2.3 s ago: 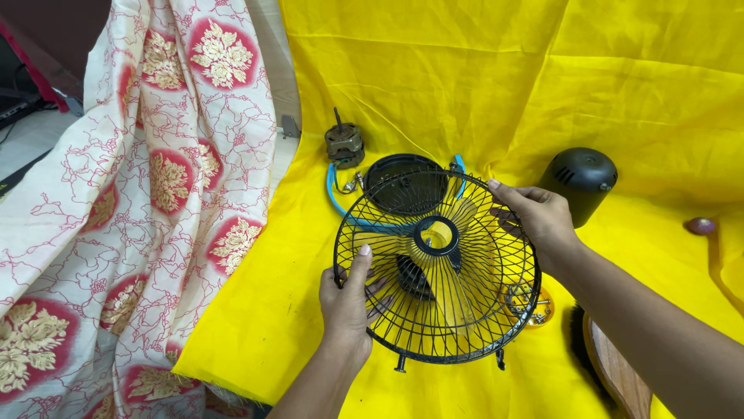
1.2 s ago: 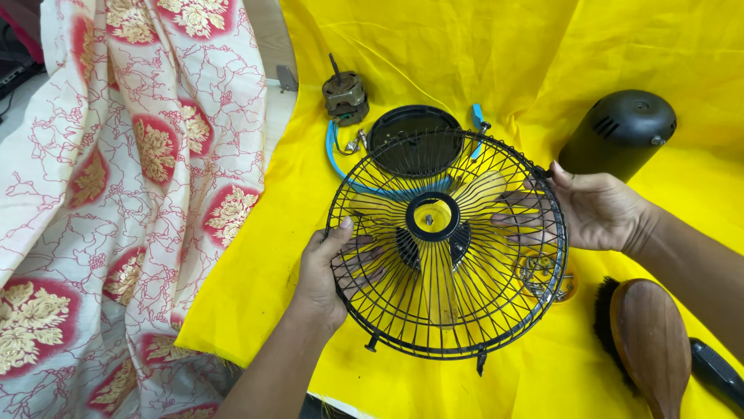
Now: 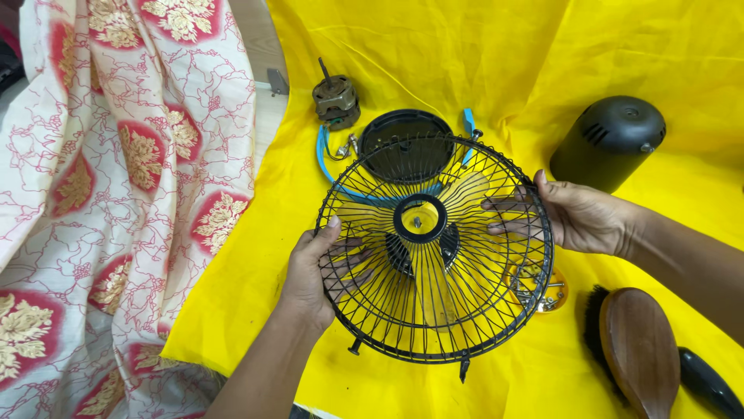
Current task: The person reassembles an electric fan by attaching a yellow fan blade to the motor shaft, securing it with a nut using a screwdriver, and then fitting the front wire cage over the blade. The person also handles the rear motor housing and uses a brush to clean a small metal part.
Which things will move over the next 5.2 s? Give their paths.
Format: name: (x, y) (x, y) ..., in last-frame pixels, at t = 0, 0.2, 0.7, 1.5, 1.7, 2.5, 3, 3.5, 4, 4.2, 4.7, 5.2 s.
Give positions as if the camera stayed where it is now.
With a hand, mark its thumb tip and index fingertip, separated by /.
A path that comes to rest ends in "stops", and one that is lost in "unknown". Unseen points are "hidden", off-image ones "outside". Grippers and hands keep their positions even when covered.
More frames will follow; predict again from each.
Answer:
black wire fan cage with blade: (434, 248) (439, 249) (445, 241) (448, 242) (450, 244) (447, 239) stops
left hand: (336, 220)/(339, 229) (341, 220)/(345, 231) (353, 223)/(359, 235) (363, 234)/(361, 247) (364, 233)/(359, 247) (367, 237)/(361, 248) (368, 239)/(364, 249) (369, 243)/(363, 253) (366, 244)/(361, 254) (368, 245)/(361, 256) (368, 249)/(362, 263) (371, 255)/(344, 259)
right hand: (542, 175)/(503, 192) (549, 173)/(510, 195) (574, 271)/(551, 274) (546, 338)/(511, 327) (555, 342)/(508, 325) (537, 326)/(503, 299) (539, 334)/(508, 312) (539, 323)/(519, 315) (547, 326)/(512, 315) (547, 325)/(516, 313) (552, 320)/(520, 311) (551, 317)/(523, 318)

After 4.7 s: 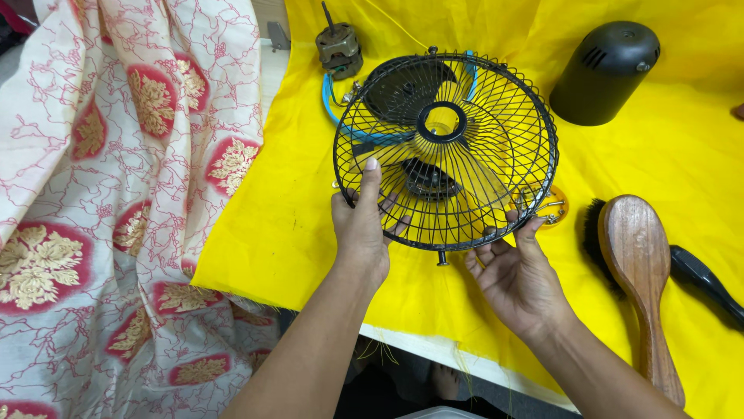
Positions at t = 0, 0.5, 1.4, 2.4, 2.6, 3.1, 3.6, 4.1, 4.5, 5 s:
black wire fan cage with blade: (445, 152) (447, 151) (443, 158) (446, 163) (451, 168) (455, 172) (533, 133) (700, 134) (726, 156) (730, 163)
left hand: (371, 163)/(364, 186) (374, 168)/(346, 185) (372, 169)/(358, 165) (334, 139)/(345, 151) (329, 130)/(349, 146) (344, 119)/(365, 135) (407, 62)/(418, 87) (622, 78)/(606, 72) (679, 110)/(677, 99) (682, 111)/(668, 102)
right hand: (539, 219)/(510, 218) (538, 217)/(513, 224) (534, 163)/(527, 173) (544, 142)/(521, 158) (552, 140)/(530, 153) (521, 167)/(510, 181) (625, 144)/(604, 155) outside outside outside

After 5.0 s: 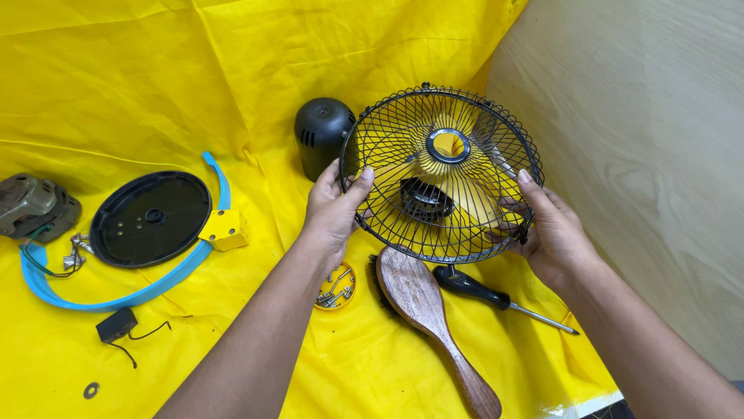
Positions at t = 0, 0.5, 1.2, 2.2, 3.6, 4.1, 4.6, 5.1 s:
black wire fan cage with blade: (442, 175) (453, 162) (471, 158) stops
black domed motor housing: (324, 137) (324, 137) (324, 137) (318, 146) (201, 268) (201, 313) (204, 309) (192, 313)
wooden hand brush: (427, 312) (427, 312) (427, 312) (427, 312) (427, 312) (427, 312) (405, 300) (356, 338)
left hand: (370, 172)/(365, 162) (361, 188)/(333, 180) (262, 249)/(263, 233) (222, 220)/(228, 213) (208, 281)/(148, 214) (213, 342)/(151, 271) (222, 347)/(137, 275) (223, 348)/(124, 287)
right hand: (526, 176)/(516, 185) (519, 205)/(553, 212) (347, 242)/(350, 232) (296, 152)/(330, 102) (252, 248)/(259, 254) (256, 298)/(262, 295) (396, 312)/(437, 272) (303, 310)/(317, 291)

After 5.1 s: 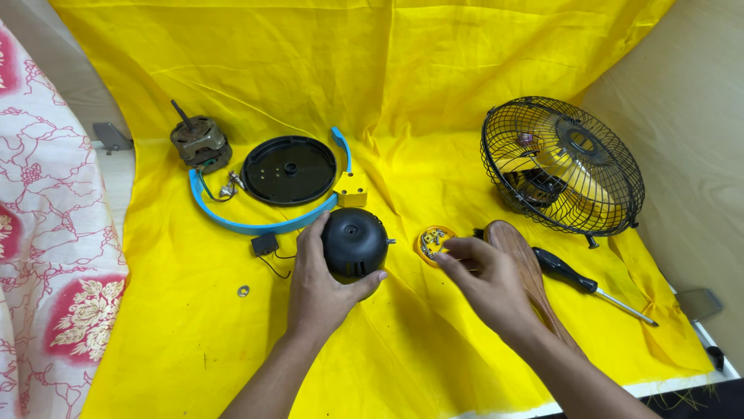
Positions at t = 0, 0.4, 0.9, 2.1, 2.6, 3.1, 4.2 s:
left hand: (384, 274)/(324, 211) (380, 280)/(338, 210) (379, 281)/(336, 210) (382, 275)/(348, 202) (381, 285)/(354, 206) (377, 282)/(357, 201) (379, 284)/(354, 207)
right hand: (441, 260)/(445, 250) (404, 241)/(401, 246) (400, 254)/(398, 248) (407, 254)/(407, 246) (406, 263)/(404, 252) (404, 262)/(400, 250) (407, 267)/(405, 259)

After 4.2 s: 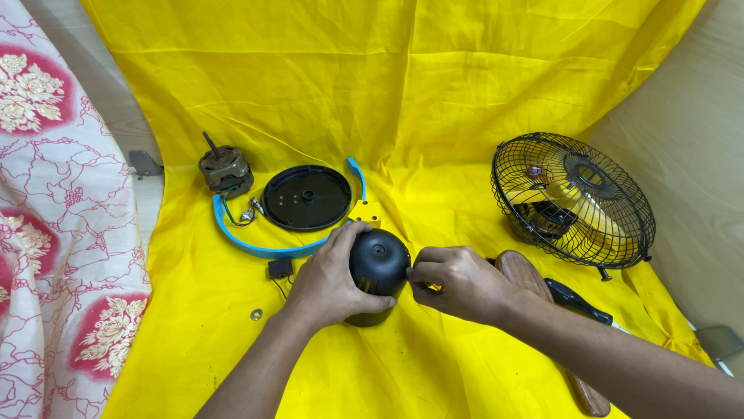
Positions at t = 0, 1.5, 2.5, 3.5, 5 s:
left hand: (389, 304)/(367, 230) (387, 303)/(358, 228) (388, 300)/(357, 227) (387, 297)/(353, 223) (392, 288)/(357, 218)
right hand: (416, 289)/(414, 281) (412, 290)/(409, 281) (406, 268)/(406, 266) (405, 271)/(405, 258) (409, 263)/(410, 257)

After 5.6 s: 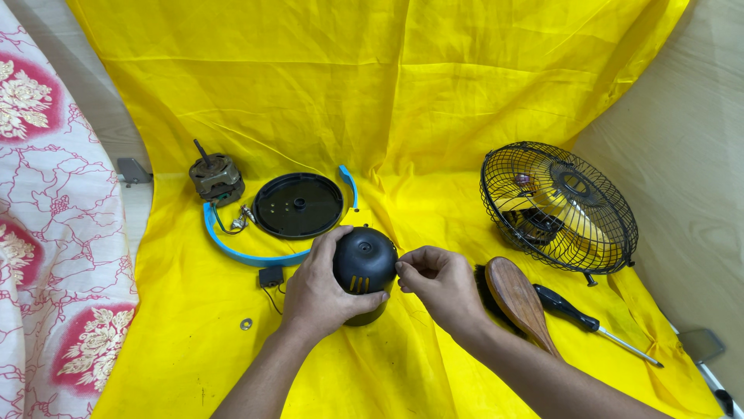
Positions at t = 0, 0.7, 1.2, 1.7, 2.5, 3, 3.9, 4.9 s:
black domed motor housing: (364, 272) (364, 273) (366, 272) (365, 271) (318, 261) (287, 276) (274, 314) (274, 314)
small metal switch with red wire: hidden hidden hidden hidden (371, 290) (371, 290) (418, 266) (407, 290)
left hand: (383, 297)/(347, 229) (383, 299)/(348, 230) (383, 299)/(348, 228) (384, 297)/(348, 229) (310, 253)/(270, 239) (254, 266)/(251, 276) (397, 299)/(389, 274) (398, 278)/(407, 273)
right hand: (400, 268)/(400, 267) (401, 270)/(401, 268) (402, 265)/(400, 269) (404, 275)/(400, 263) (411, 316)/(409, 313) (388, 299)/(393, 280) (429, 268)/(425, 264) (403, 301)/(397, 292)

